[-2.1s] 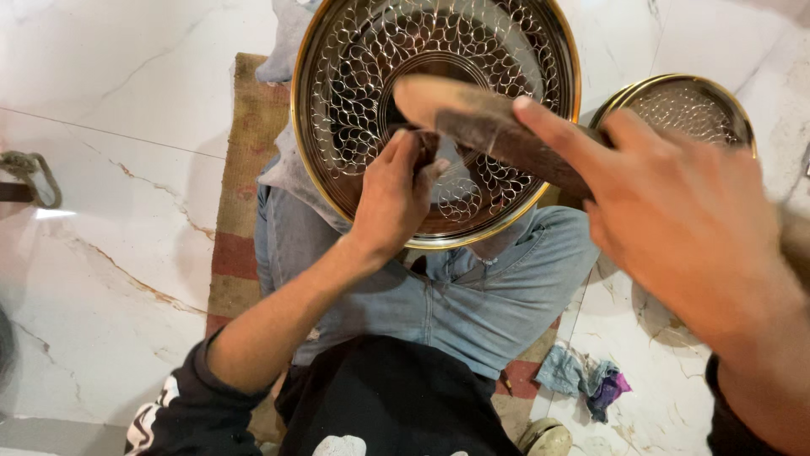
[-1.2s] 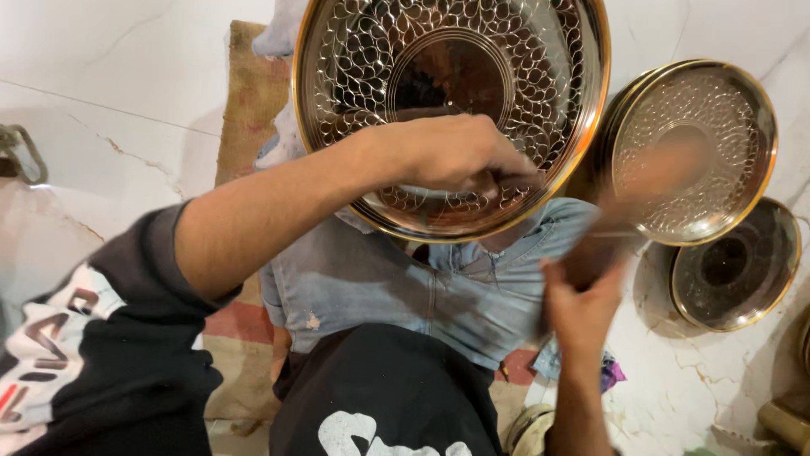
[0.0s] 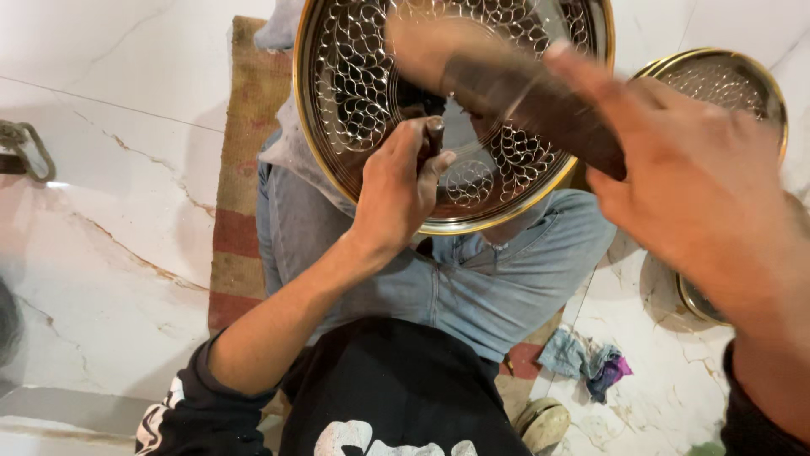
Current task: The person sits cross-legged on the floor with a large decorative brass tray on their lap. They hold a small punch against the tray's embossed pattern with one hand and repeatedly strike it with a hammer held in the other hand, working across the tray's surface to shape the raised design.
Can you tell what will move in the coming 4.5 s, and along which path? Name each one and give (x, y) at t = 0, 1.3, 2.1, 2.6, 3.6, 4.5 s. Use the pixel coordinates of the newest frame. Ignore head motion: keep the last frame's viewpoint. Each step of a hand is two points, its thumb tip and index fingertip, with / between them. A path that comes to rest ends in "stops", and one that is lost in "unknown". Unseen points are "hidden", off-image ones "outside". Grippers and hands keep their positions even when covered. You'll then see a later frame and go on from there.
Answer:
wooden mallet stick: (601, 137) (613, 273) (598, 140) (621, 140) (546, 279) (595, 171)
small metal punch: (430, 139) (507, 198) (441, 133) (468, 129) (503, 214) (417, 153)
left hand: (448, 154)/(437, 124) (481, 207)/(524, 197) (450, 158)/(448, 122) (473, 160)/(478, 108) (469, 219)/(500, 216) (438, 163)/(428, 136)
right hand: (578, 160)/(550, 44) (532, 277)/(591, 255) (597, 169)/(556, 68) (595, 182)/(650, 84) (515, 298)/(572, 268) (581, 186)/(547, 81)

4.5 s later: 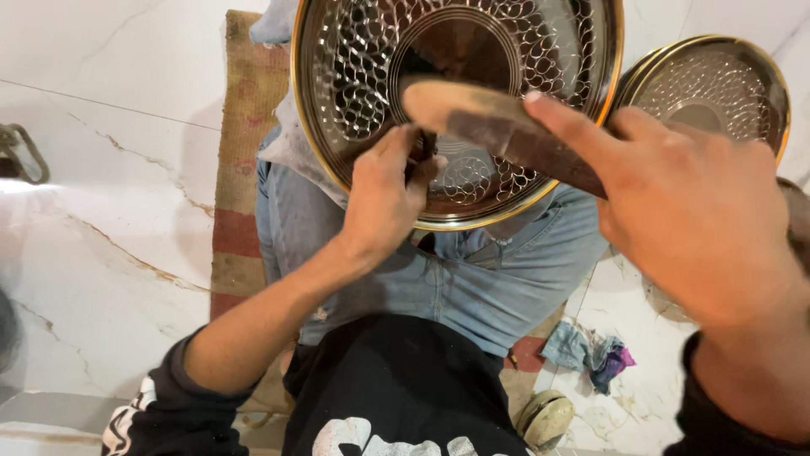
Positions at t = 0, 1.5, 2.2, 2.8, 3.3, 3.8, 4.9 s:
wooden mallet stick: (601, 165) (690, 220) (658, 147) (665, 115) (679, 166) (641, 312) (628, 136)
small metal punch: (419, 149) (540, 180) (489, 149) (506, 153) (520, 164) (537, 237) (438, 168)
left hand: (440, 159)/(429, 132) (525, 203)/(569, 170) (482, 175)/(500, 137) (503, 180)/(515, 128) (508, 188)/(530, 153) (506, 246)/(552, 241) (452, 177)/(443, 159)
right hand: (586, 180)/(552, 74) (608, 261)/(683, 205) (636, 197)/(678, 96) (638, 164)/(692, 55) (626, 233)/(663, 164) (559, 304)/(602, 300) (600, 158)/(557, 68)

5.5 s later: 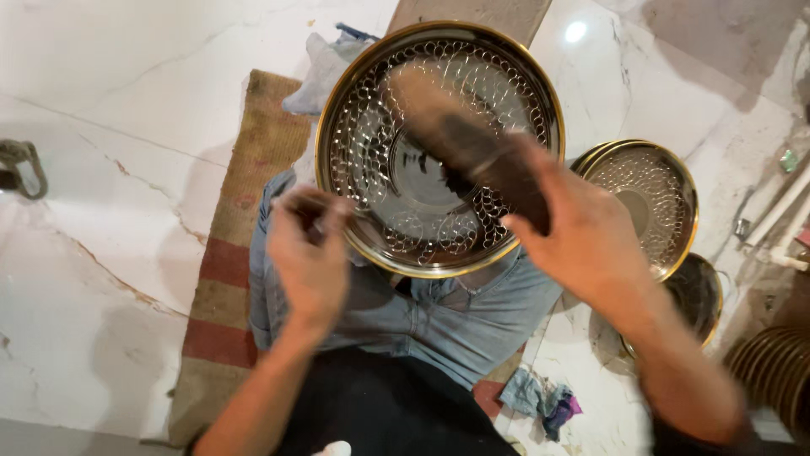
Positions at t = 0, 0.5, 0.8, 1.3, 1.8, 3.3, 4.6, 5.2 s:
wooden mallet stick: (519, 184) (535, 223) (508, 305) (529, 283) (535, 270) (516, 195) (522, 309) (523, 133)
small metal punch: (316, 213) (299, 206) (294, 213) (322, 230) (286, 179) (382, 208) (436, 206) (374, 213)
left hand: (342, 204)/(330, 201) (314, 202)/(299, 187) (307, 209)/(294, 195) (341, 228)/(331, 215) (320, 186)/(300, 164) (401, 215)/(386, 188) (435, 220)/(462, 196) (391, 222)/(375, 197)
right hand: (508, 221)/(522, 129) (500, 242)/(558, 194) (497, 327)/(465, 256) (520, 298)/(500, 236) (493, 279)/(537, 261) (518, 210)/(469, 147) (494, 328)/(541, 283) (476, 182)/(504, 82)

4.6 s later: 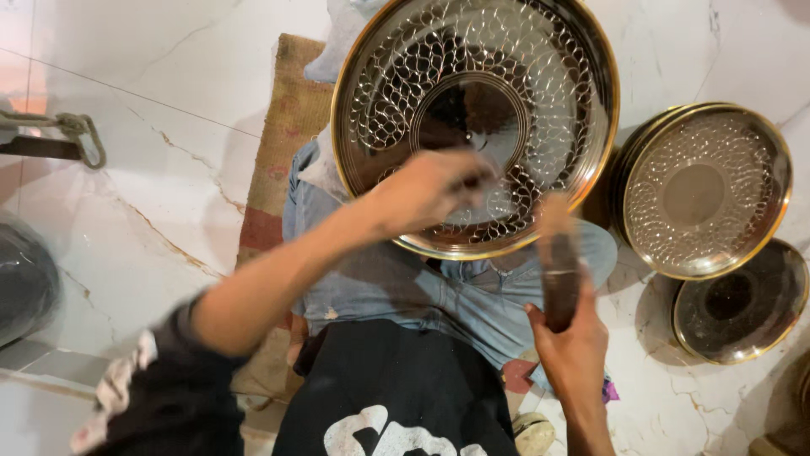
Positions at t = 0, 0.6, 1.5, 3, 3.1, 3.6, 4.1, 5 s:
wooden mallet stick: (561, 291) (571, 102) (589, 275) (545, 157) (562, 159) (548, 167) (568, 280) (579, 245)
small metal punch: (471, 181) (405, 187) (482, 215) (414, 181) (397, 184) (416, 183) (453, 184) (454, 185)
left hand: (468, 196)/(499, 171) (422, 197)/(406, 171) (464, 238)/(495, 216) (421, 197)/(417, 167) (413, 194)/(402, 164) (423, 200)/(422, 168) (457, 211)/(466, 178) (458, 210)/(469, 161)
right hand: (529, 309)/(585, 265) (513, 158)/(551, 40) (540, 297)/(582, 259) (545, 199)/(524, 121) (529, 173)/(497, 79) (535, 203)/(553, 114) (534, 304)/(587, 252) (560, 262)/(597, 190)

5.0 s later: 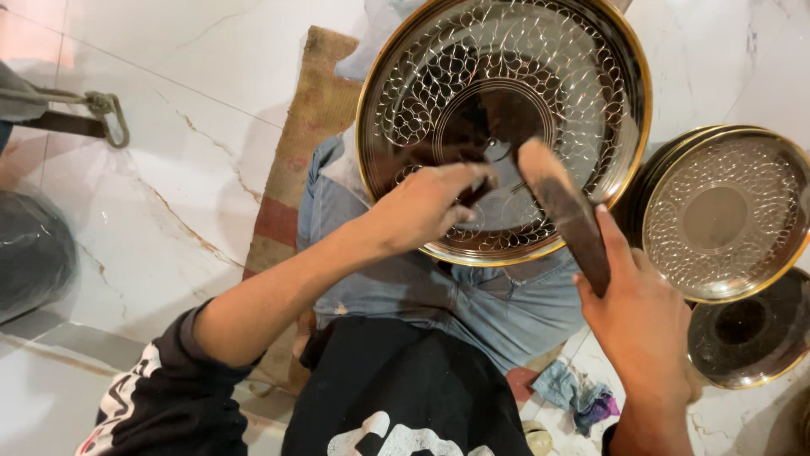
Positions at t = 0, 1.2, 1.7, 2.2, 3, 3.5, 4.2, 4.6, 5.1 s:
wooden mallet stick: (595, 260) (596, 192) (592, 166) (602, 191) (584, 292) (572, 290) (567, 167) (587, 178) (549, 156)
small metal punch: (473, 190) (404, 208) (437, 187) (440, 187) (495, 222) (471, 188) (429, 186) (402, 205) (410, 200)
left hand: (475, 216)/(490, 167) (424, 210)/(405, 197) (447, 205)/(441, 171) (441, 206)/(445, 177) (477, 244)/(504, 221) (470, 217)/(480, 172) (440, 203)/(433, 177) (425, 208)/(408, 196) (429, 206)/(418, 192)
right hand: (574, 276)/(618, 206) (546, 196)/(458, 132) (574, 204)/(578, 110) (583, 219)/(552, 130) (537, 307)/(592, 262) (530, 307)/(592, 266) (560, 207)/(534, 116) (562, 189)/(489, 108) (543, 175)/(498, 99)

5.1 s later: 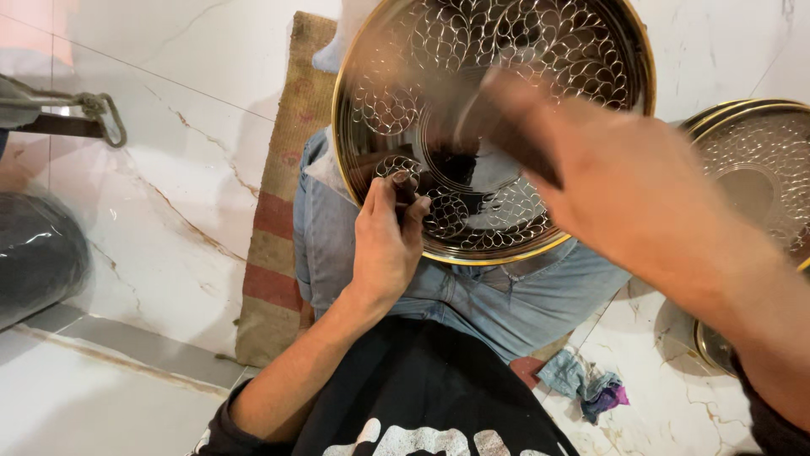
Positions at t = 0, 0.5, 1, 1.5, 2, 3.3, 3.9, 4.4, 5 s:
wooden mallet stick: (544, 146) (598, 176) (563, 299) (627, 200) (624, 222) (580, 187) (574, 169) (611, 244) (584, 294)
small metal punch: (404, 193) (448, 186) (489, 225) (385, 151) (435, 140) (386, 200) (396, 198) (457, 190) (443, 166)
left hand: (425, 198)/(412, 184) (448, 206)/(458, 171) (472, 245)/(496, 229) (410, 150)/(391, 121) (451, 166)/(446, 127) (411, 200)/(392, 184) (416, 200)/(401, 182) (458, 214)/(462, 187) (454, 196)/(454, 149)
right hand: (539, 166)/(486, 86) (592, 221)/(601, 135) (530, 307)/(579, 287) (560, 223)/(648, 191) (558, 240)/(639, 207) (553, 192)/(473, 133) (546, 192)/(475, 104) (594, 262)/(592, 186) (542, 306)/(615, 267)

